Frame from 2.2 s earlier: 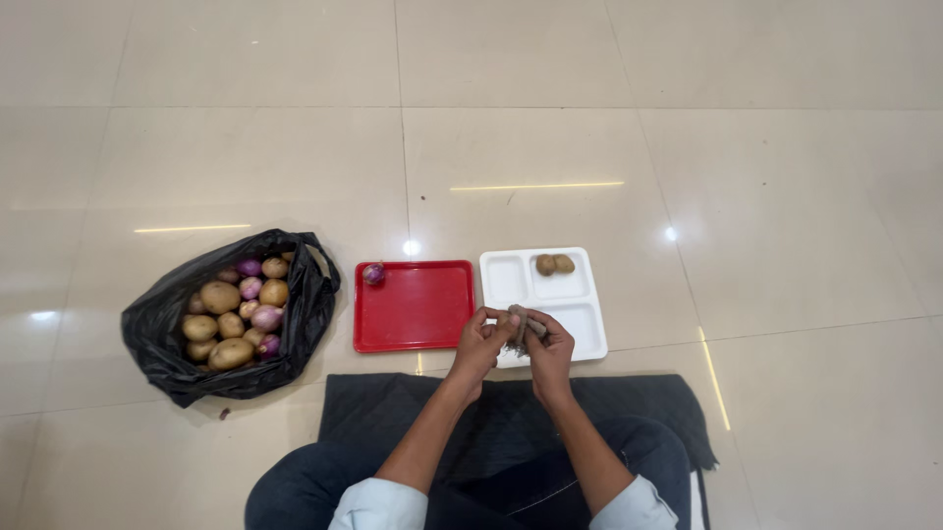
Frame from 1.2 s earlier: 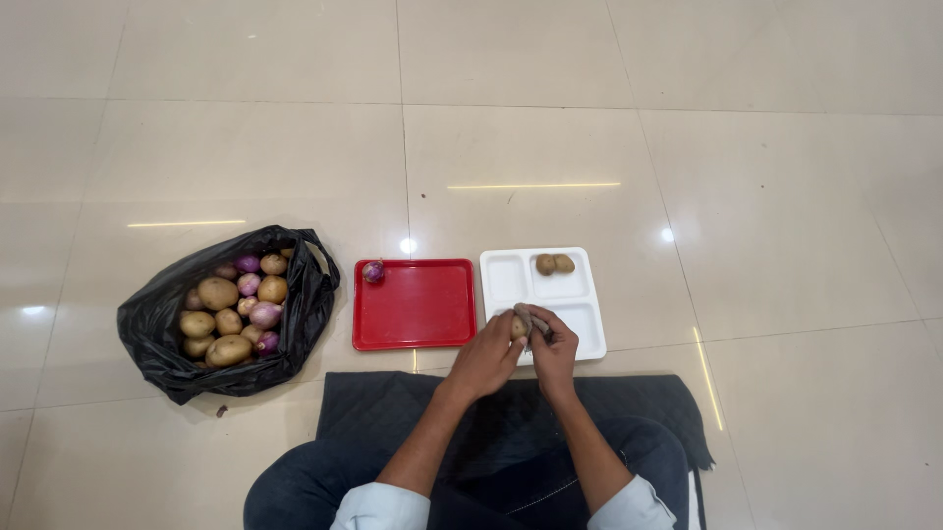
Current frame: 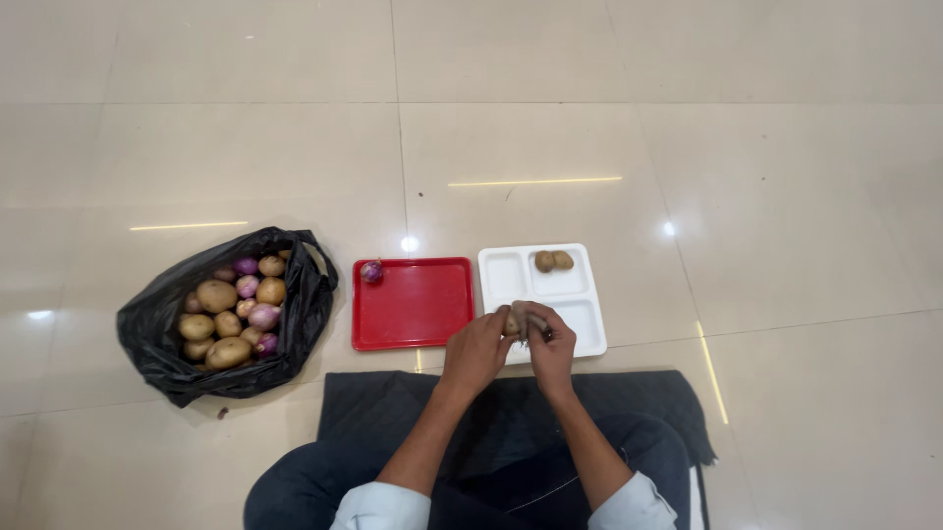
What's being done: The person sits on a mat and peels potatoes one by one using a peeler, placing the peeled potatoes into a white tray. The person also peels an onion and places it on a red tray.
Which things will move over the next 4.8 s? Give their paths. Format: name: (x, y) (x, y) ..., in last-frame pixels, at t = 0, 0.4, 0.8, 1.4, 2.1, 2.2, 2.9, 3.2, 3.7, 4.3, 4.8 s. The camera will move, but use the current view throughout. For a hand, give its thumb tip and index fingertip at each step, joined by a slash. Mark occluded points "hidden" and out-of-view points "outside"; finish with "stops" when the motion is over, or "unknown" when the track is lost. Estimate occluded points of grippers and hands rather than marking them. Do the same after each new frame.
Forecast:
right hand: (530, 323)/(524, 303) (529, 325)/(524, 304) (522, 340)/(510, 320) (528, 333)/(518, 312) (521, 330)/(514, 317) (521, 338)/(504, 328) (524, 334)/(517, 319) (518, 336)/(505, 327) (528, 327)/(523, 306) (528, 327)/(521, 308) (522, 337)/(509, 329)

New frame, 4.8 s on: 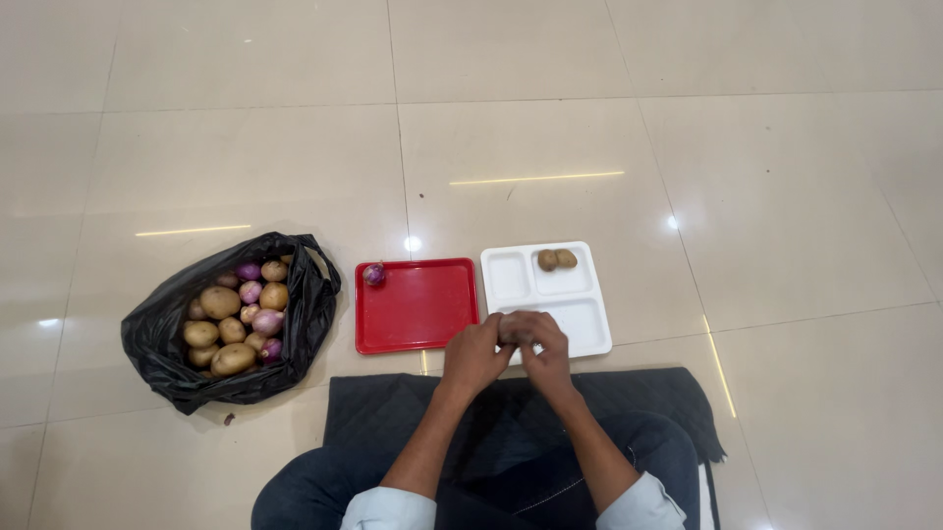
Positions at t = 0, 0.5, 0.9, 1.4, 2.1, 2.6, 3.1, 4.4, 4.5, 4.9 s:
left hand: (513, 342)/(504, 322) (501, 308)/(511, 322) (492, 309)/(510, 331) (484, 308)/(506, 334) (477, 308)/(506, 327) (491, 308)/(510, 324) (477, 307)/(498, 320) (482, 310)/(503, 323) (492, 310)/(511, 333) (490, 309)/(509, 328)
right hand: (524, 338)/(510, 330) (527, 334)/(519, 316) (520, 338)/(509, 317) (518, 333)/(513, 313) (509, 343)/(501, 327) (521, 331)/(516, 308) (513, 348)/(498, 328) (512, 342)/(499, 323) (521, 329)/(516, 305) (522, 333)/(516, 308)

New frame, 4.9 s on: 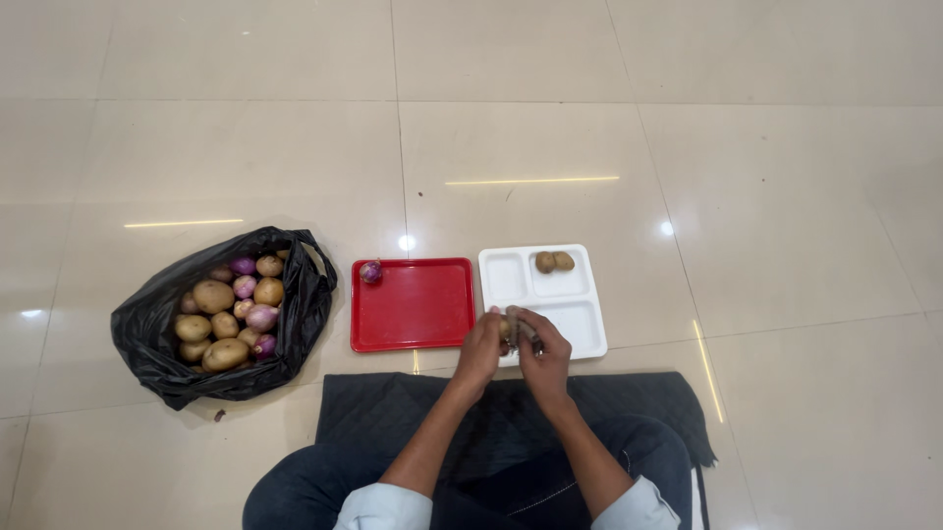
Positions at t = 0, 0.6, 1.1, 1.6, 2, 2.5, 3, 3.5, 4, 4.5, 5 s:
right hand: (525, 334)/(519, 309) (523, 329)/(518, 306) (516, 344)/(505, 323) (524, 334)/(519, 310) (517, 345)/(506, 324) (527, 335)/(519, 312) (528, 338)/(515, 314) (522, 341)/(511, 318) (525, 329)/(519, 307) (518, 344)/(507, 323) (526, 330)/(524, 306)

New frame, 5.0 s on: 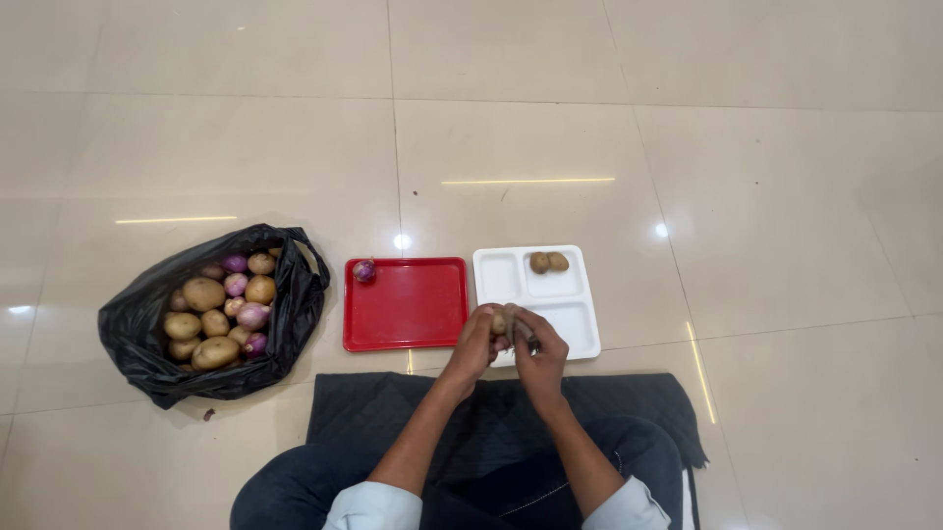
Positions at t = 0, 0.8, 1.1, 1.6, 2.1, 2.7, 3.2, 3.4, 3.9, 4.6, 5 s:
brown potato: (498, 322) (494, 324) (493, 321) (502, 326) (493, 324) (495, 324) (506, 322) (507, 318) (501, 319) (518, 329) (495, 319)
left hand: (487, 312)/(507, 320) (485, 309)/(504, 321) (481, 306)/(500, 323) (492, 310)/(505, 326) (485, 306)/(485, 318) (487, 306)/(490, 315) (505, 317)/(508, 320) (513, 314)/(513, 316) (521, 322)/(506, 307) (535, 340)/(517, 320) (489, 308)/(504, 308)
right hand: (518, 331)/(516, 307) (511, 342)/(501, 323) (511, 342)/(501, 322) (515, 331)/(513, 307) (507, 340)/(502, 319) (506, 341)/(502, 318) (521, 328)/(519, 307) (527, 324)/(525, 306) (524, 327)/(520, 309) (532, 331)/(527, 307) (513, 340)/(506, 322)

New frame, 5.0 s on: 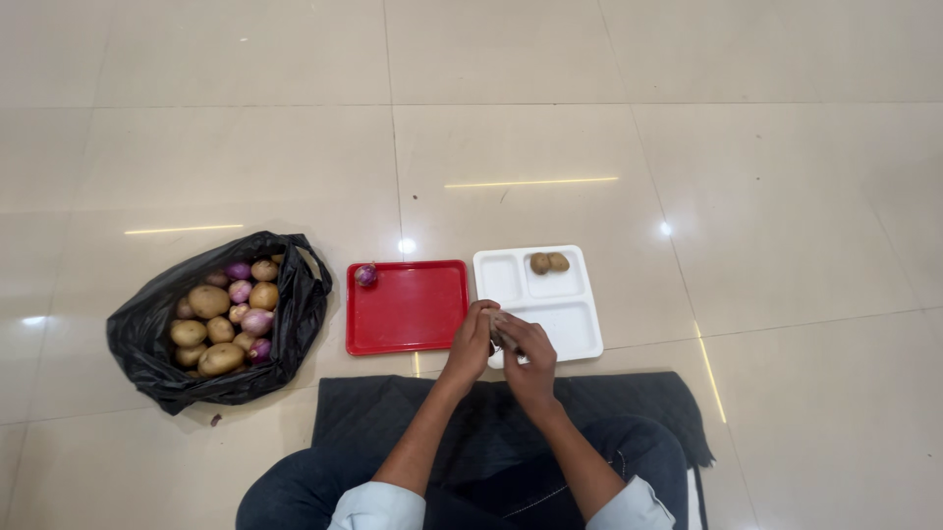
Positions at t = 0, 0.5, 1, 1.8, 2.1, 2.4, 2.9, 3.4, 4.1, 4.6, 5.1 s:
left hand: (484, 309)/(499, 308) (483, 310)/(505, 331) (485, 316)/(501, 316) (480, 309)/(493, 318) (486, 310)/(492, 312) (486, 311)/(492, 318) (486, 314)/(498, 329) (477, 314)/(497, 319) (473, 307)/(501, 328) (483, 311)/(503, 323) (472, 309)/(489, 322)
right hand: (508, 340)/(501, 323) (515, 332)/(512, 307) (514, 336)/(505, 311) (507, 342)/(500, 319) (510, 336)/(509, 311) (512, 338)/(510, 311) (516, 335)/(511, 309) (509, 343)/(500, 321) (504, 344)/(491, 324) (518, 332)/(513, 306) (504, 349)/(495, 328)

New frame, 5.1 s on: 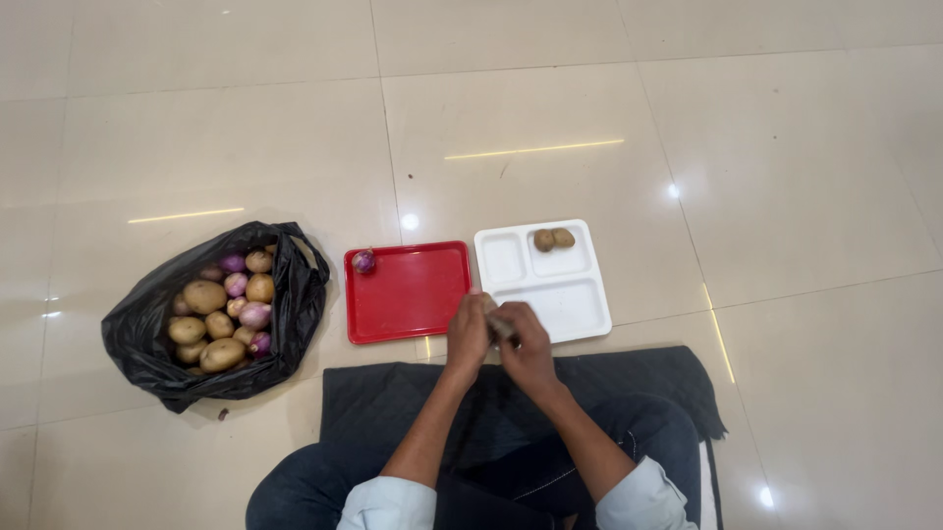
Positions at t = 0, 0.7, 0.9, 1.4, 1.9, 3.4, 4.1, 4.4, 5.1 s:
small grey cloth: (500, 324) (505, 316) (498, 325) (513, 310) (501, 326) (516, 306) stops
left hand: (473, 294)/(490, 306) (480, 291)/(499, 299) (466, 292)/(491, 300) (486, 297)/(504, 311) (474, 292)/(494, 307) (486, 294)/(509, 315) stops
right hand: (507, 335)/(497, 314) (512, 323)/(507, 300) (507, 337)/(493, 313) (520, 314)/(514, 293) (506, 336)/(494, 310) (522, 315)/(515, 290) stops

